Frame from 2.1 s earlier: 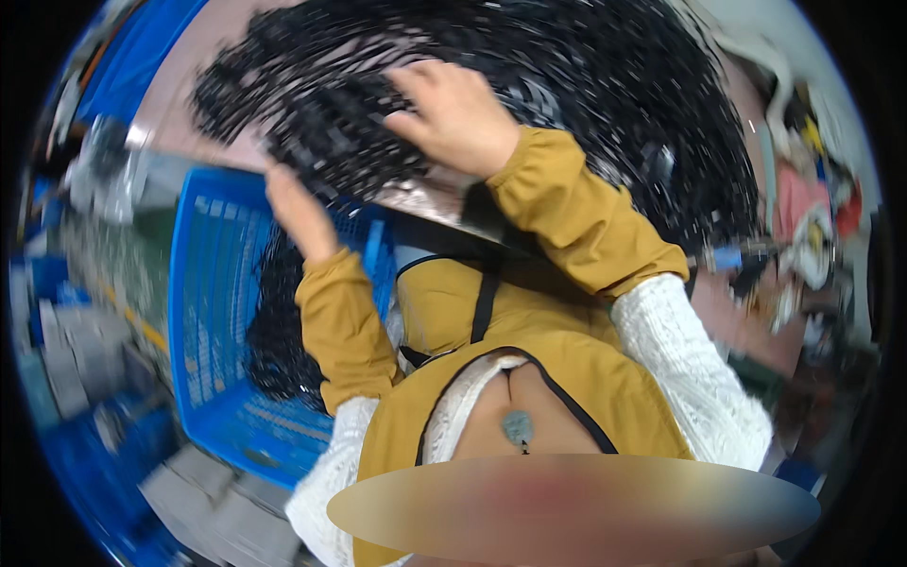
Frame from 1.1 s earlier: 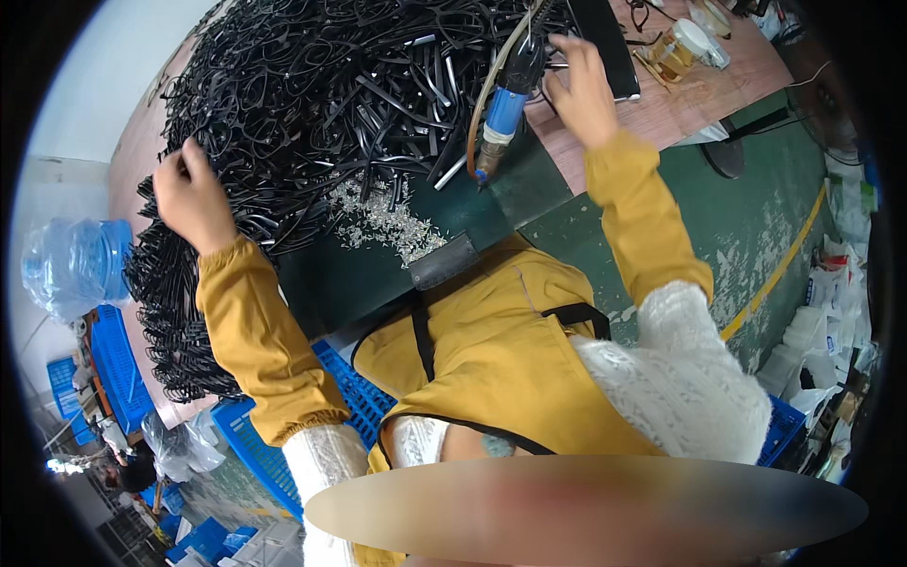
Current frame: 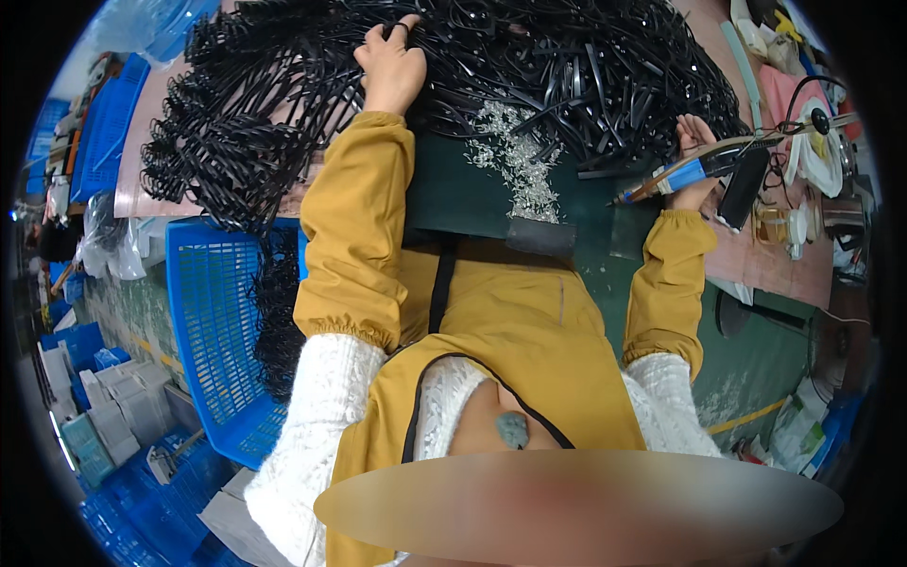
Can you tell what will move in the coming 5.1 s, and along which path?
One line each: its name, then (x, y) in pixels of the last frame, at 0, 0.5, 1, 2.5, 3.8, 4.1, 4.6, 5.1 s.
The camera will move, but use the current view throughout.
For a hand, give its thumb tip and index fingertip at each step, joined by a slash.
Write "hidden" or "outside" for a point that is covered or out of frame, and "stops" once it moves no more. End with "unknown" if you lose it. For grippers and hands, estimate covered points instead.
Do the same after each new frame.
blue and black electric screwdriver: (683, 174) (683, 174) (683, 174) (683, 174) (683, 174) (676, 174) (654, 186) (636, 218)
black eyeglass frame front: hidden (423, 52) (494, 204) (425, 247) (510, 260) (473, 244) (529, 302) (524, 304)
black eyeglass temple arm: hidden (702, 235) (575, 219) (430, 226) (534, 251) (484, 244) (516, 299) (509, 304)
black eyeglass temple arm: hidden hidden hidden (573, 122) hidden hidden (503, 199) (494, 206)
left hand: (410, 53)/(414, 21) (426, 60)/(445, 30) (502, 206)/(475, 145) (411, 206)/(453, 198) (531, 218)/(552, 208) (488, 203)/(517, 203) (540, 266)/(549, 269) (544, 261)/(555, 266)
right hand: (698, 133)/(701, 117) (761, 246)/(758, 221) (566, 224)/(567, 220) (546, 126)/(521, 123) (713, 200)/(715, 183) (702, 151)/(687, 129) (685, 175)/(655, 147) (647, 215)/(622, 206)

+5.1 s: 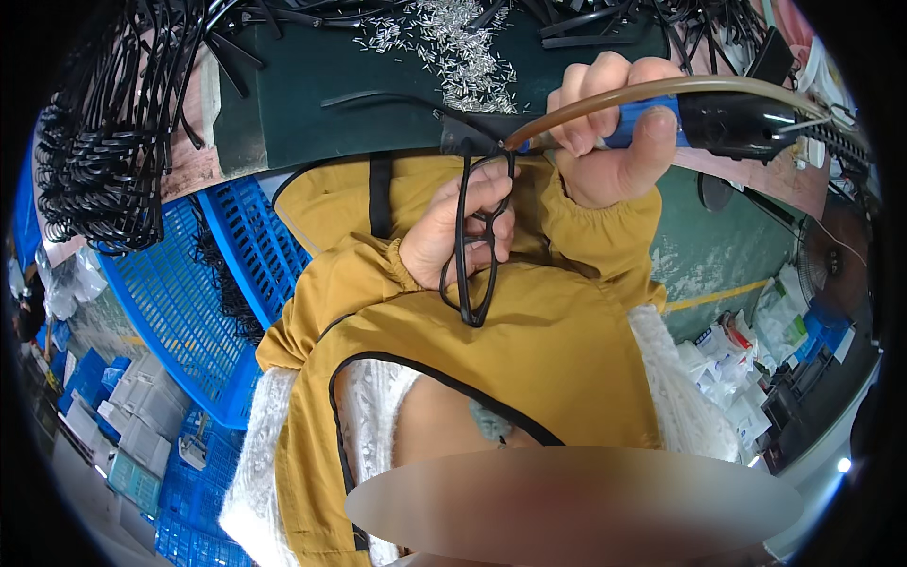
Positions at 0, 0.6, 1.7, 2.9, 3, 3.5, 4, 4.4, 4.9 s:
blue and black electric screwdriver: (652, 123) (658, 130) (706, 104) (651, 75) (648, 73) (581, 63) (665, 92) (676, 131) (661, 144)
black eyeglass frame front: (482, 231) (482, 229) (401, 134) (468, 222) (470, 221) (450, 220) (444, 174) (492, 228) (489, 229)
black eyeglass temple arm: (461, 234) (461, 232) (416, 83) (525, 332) (527, 331) (514, 331) (481, 309) (378, 291) (359, 281)
black eyeglass temple arm: (418, 102) (414, 100) hidden (547, 219) (547, 219) (510, 182) (582, 177) (450, 72) (446, 79)
left hand: (502, 171)/(517, 171) (480, 135)/(521, 179) (446, 104)/(453, 59) (468, 206)/(497, 177) (467, 206)/(499, 178) (465, 196)/(484, 173) (469, 173)/(486, 147) (505, 184)/(530, 184) (511, 166)/(524, 166)
right hand: (676, 126)/(630, 103) (644, 109)/(641, 79) (727, 82)/(697, 67) (655, 22)/outside (652, 20)/outside outside (656, 38)/(637, 26) (677, 92)/(653, 87) (679, 128)/(659, 81)

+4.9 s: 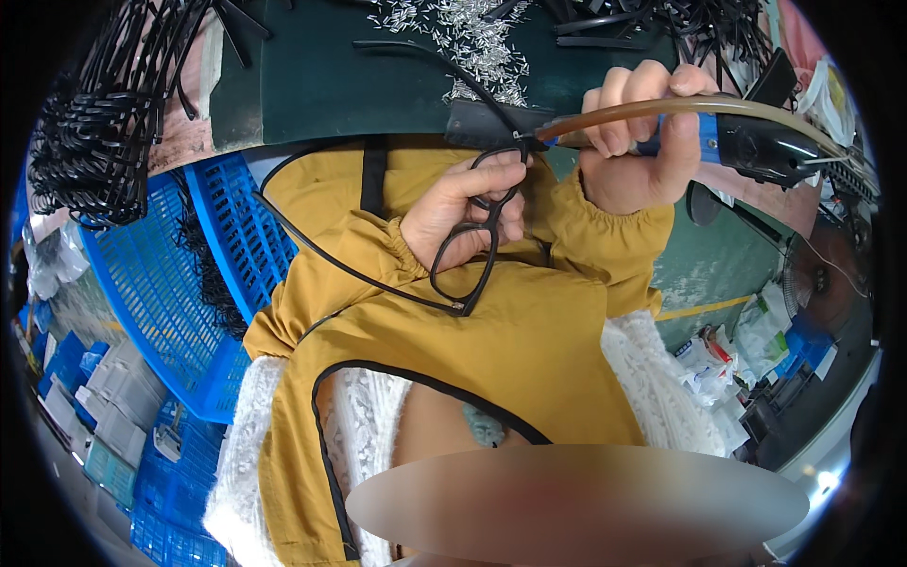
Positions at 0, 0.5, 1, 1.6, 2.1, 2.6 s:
blue and black electric screwdriver: (680, 139) (667, 128) (665, 132) (674, 116) (684, 129) (677, 134)
black eyeglass temple arm: (347, 269) (340, 265) (349, 265) (357, 270) (368, 282) (359, 284)
left hand: (514, 160)/(526, 161) (519, 160)/(501, 176) (510, 154)/(531, 159) (494, 110)/(535, 173) (491, 111)/(533, 174) (500, 108)/(537, 165)
right hand: (693, 128)/(676, 81) (684, 115)/(673, 71) (660, 125)/(657, 105) (766, 183)/(679, 99) (757, 182)/(696, 96) (738, 149)/(690, 87)

